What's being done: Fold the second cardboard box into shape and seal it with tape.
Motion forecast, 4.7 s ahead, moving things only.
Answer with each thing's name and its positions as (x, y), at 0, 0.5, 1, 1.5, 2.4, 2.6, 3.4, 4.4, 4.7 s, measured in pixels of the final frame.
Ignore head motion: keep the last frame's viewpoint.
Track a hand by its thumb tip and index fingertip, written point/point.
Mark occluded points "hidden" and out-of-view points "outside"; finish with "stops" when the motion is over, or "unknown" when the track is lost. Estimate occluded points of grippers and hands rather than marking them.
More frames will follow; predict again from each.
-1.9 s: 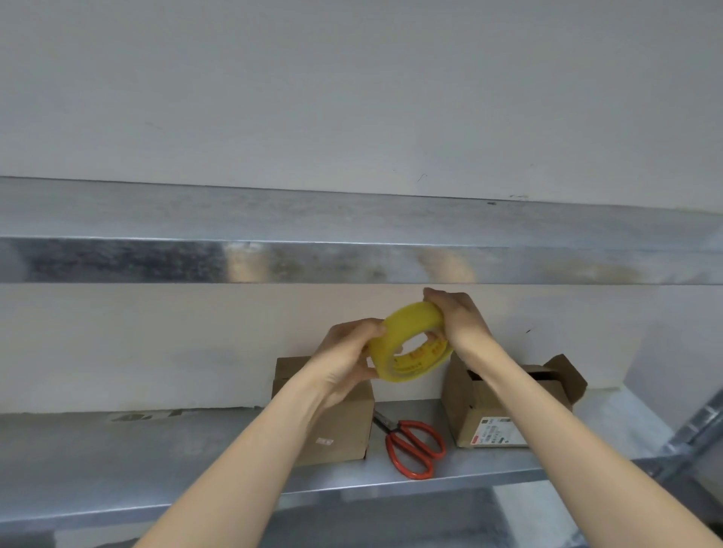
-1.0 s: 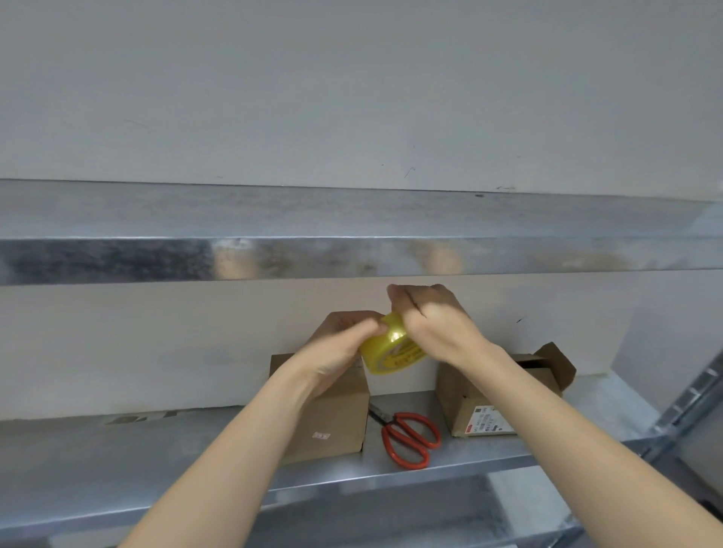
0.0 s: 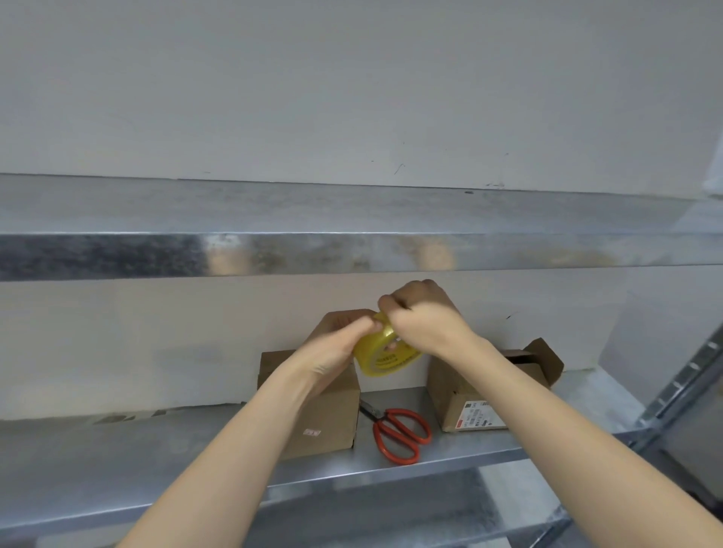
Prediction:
yellow tape roll: (387, 346) (399, 342) (397, 343) (385, 352) (410, 365) (408, 367) (399, 370) (392, 390) (397, 382)
left hand: (384, 327)/(396, 338) (391, 328)/(410, 335) (383, 331)/(407, 335) (375, 337)/(393, 340) (393, 339)/(397, 324) (386, 337)/(392, 326) (374, 339)/(379, 324) (366, 339)/(373, 344) (373, 344)/(377, 339)
right hand: (382, 297)/(402, 327) (399, 289)/(416, 311) (395, 290)/(417, 307) (385, 300)/(409, 317) (397, 299)/(402, 319) (394, 304)/(399, 321) (389, 303)/(389, 326) (381, 323)/(384, 341) (384, 320)/(389, 336)

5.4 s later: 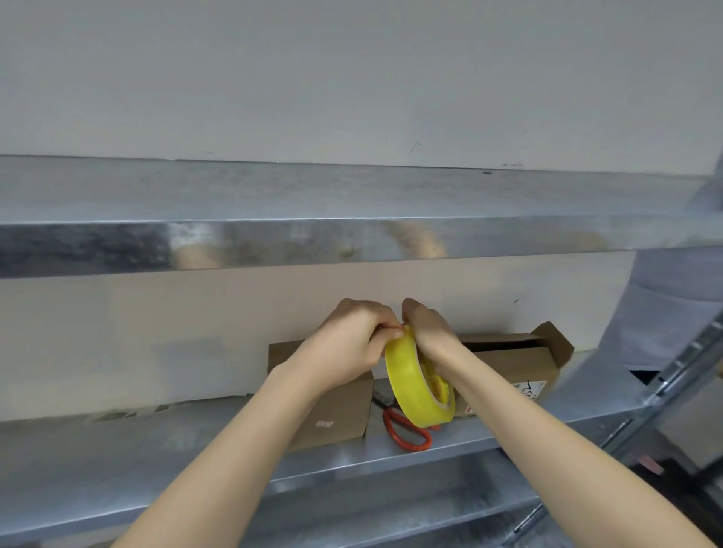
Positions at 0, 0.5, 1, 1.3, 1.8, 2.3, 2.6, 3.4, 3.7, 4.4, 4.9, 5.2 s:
yellow tape roll: (419, 379) (421, 375) (420, 368) (420, 365) (426, 364) (418, 364) (419, 362) (415, 367) (410, 352) (410, 370) (447, 390) (439, 375)
left hand: (398, 326)/(397, 334) (404, 329)/(398, 340) (401, 332)/(407, 328) (404, 331)/(404, 318) (402, 326)/(409, 321) (388, 320)/(388, 323) (391, 322)/(400, 314) (379, 294)/(381, 297) (381, 299)/(385, 286) (398, 307)/(416, 292) (409, 283)/(424, 267) (453, 334)/(431, 307)
right hand: (407, 310)/(412, 330) (402, 307)/(408, 327) (408, 305)/(411, 326) (409, 300)/(410, 324) (409, 298)/(413, 321) (407, 295)/(410, 326) (414, 290)/(416, 327) (389, 286)/(402, 330) (380, 308)/(394, 309) (389, 331)/(398, 319) (416, 341)/(428, 338) (434, 324)/(438, 325)

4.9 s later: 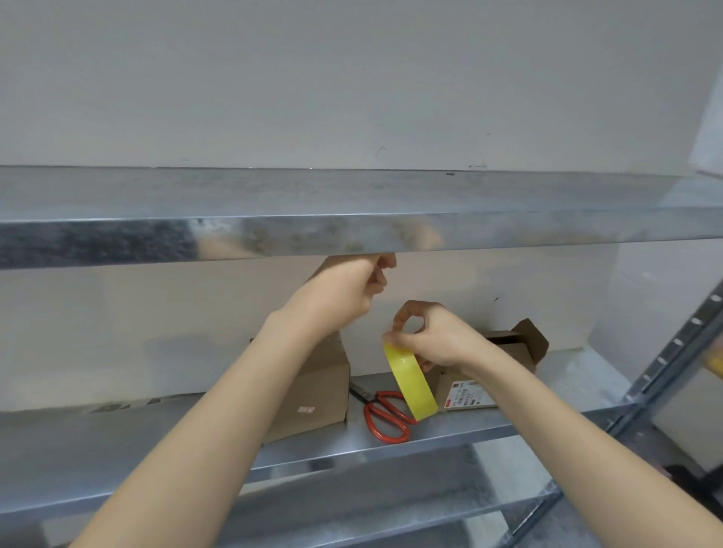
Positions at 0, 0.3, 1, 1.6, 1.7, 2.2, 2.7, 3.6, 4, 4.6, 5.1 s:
yellow tape roll: (410, 380) (403, 365) (395, 373) (376, 379) (381, 373) (377, 365) (377, 379) (377, 384) (363, 415) (353, 430) (352, 429)
left hand: (373, 278)/(388, 263) (414, 325)/(399, 301) (405, 359)/(389, 330) (380, 323)/(375, 322) (367, 315)/(367, 315) (356, 304)/(348, 309) (346, 297)/(338, 300) (351, 310)/(341, 318) (346, 312)/(335, 318) (341, 326)/(334, 328) (345, 322)/(337, 327)
right hand: (382, 333)/(394, 331) (401, 318)/(405, 318) (389, 317)/(392, 322) (376, 308)/(379, 314) (365, 316)/(367, 304) (356, 347)/(375, 319) (351, 354)/(371, 377) (357, 347)/(372, 347) (345, 366)/(359, 370) (334, 384)/(351, 349) (335, 381)/(351, 353)

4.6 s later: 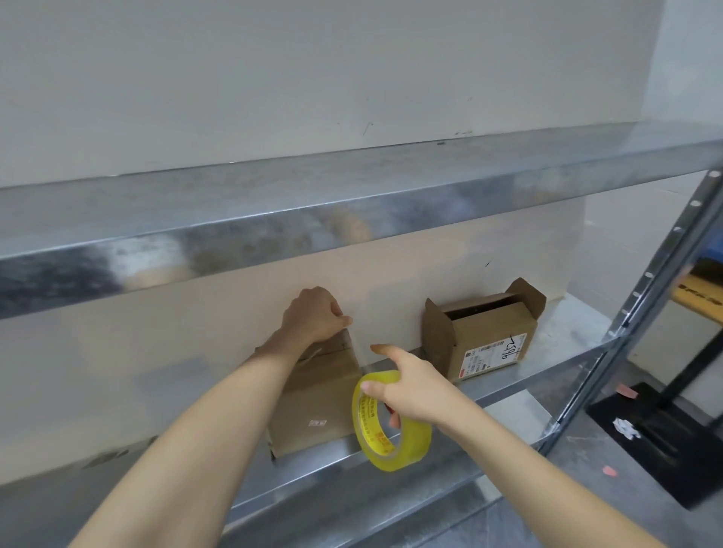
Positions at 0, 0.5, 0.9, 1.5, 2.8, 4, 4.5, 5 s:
yellow tape roll: (391, 420) (389, 419) (384, 423) (384, 425) (377, 434) (357, 432) (350, 432) (352, 450)
plain brown cardboard box: (314, 397) (314, 397) (314, 397) (314, 397) (314, 397) (314, 397) (294, 395) (276, 404)
left hand: (348, 318)/(340, 322) (351, 314)/(343, 320) (349, 320)/(341, 323) (333, 324)/(328, 330) (344, 340)/(341, 348) (356, 333)/(343, 326) (344, 349)/(332, 320) (321, 368)/(313, 344)
right hand: (363, 379)/(368, 340) (362, 375)/(368, 344) (361, 381)/(364, 350) (359, 382)/(368, 349) (358, 395)/(354, 377) (345, 383)/(343, 393) (339, 407)/(352, 387) (322, 421)/(343, 418)

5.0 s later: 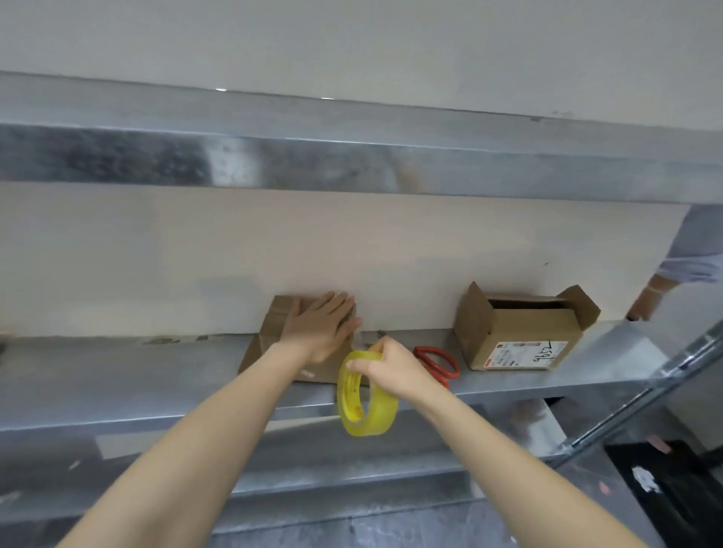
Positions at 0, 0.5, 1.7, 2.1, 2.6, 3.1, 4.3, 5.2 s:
yellow tape roll: (367, 393) (347, 405) (345, 412) (330, 408) (327, 409) (325, 408) (339, 408) (328, 414)
red-handled scissors: (433, 363) (433, 363) (433, 363) (433, 363) (420, 371) (448, 387) (404, 378) (398, 380)
left hand: (356, 317)/(352, 295) (356, 321)/(343, 306) (355, 353)/(345, 324) (364, 369)/(339, 321) (361, 370)/(341, 321) (362, 370)/(342, 320) (351, 352)/(338, 321) (342, 361)/(334, 328)
right hand: (347, 361)/(366, 364) (339, 376)/(355, 374) (328, 414)/(344, 348) (387, 358)/(398, 335) (417, 365)/(432, 375) (415, 381)/(430, 401) (378, 376)/(391, 401) (379, 382)/(398, 400)

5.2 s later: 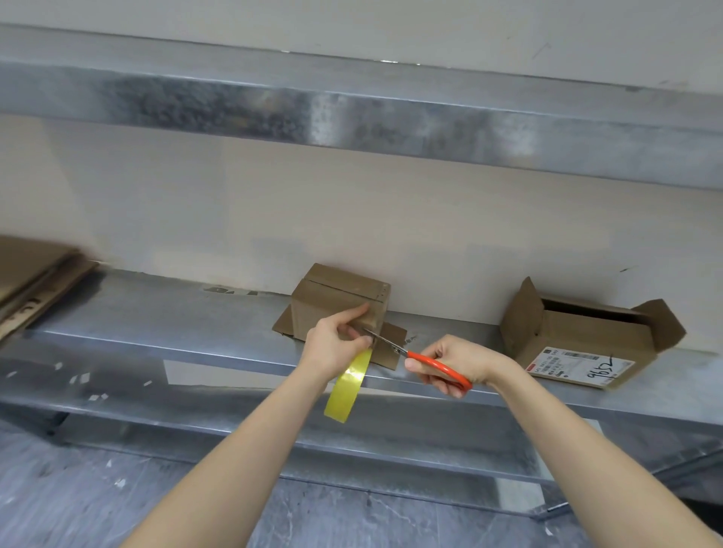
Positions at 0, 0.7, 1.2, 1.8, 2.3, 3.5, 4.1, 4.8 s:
yellow tape roll: (349, 382) (346, 387) (339, 377) (321, 356) (319, 358) (312, 343) (311, 349) (309, 350)
red-handled scissors: (423, 363) (446, 353) (462, 358) stops
left hand: (371, 334)/(368, 301) (373, 339)/(371, 300) (371, 329)/(372, 297) (355, 334)/(353, 294) (358, 337)/(353, 299) (338, 302)/(337, 304) (337, 307)/(338, 300) (339, 307)/(340, 299)
right hand: (401, 360)/(420, 383) (444, 365)/(460, 369) (402, 302)/(401, 294) (352, 324)/(350, 327) (358, 329)/(352, 332) (379, 302)/(386, 281) (384, 291)/(382, 313) (383, 318)/(378, 313)

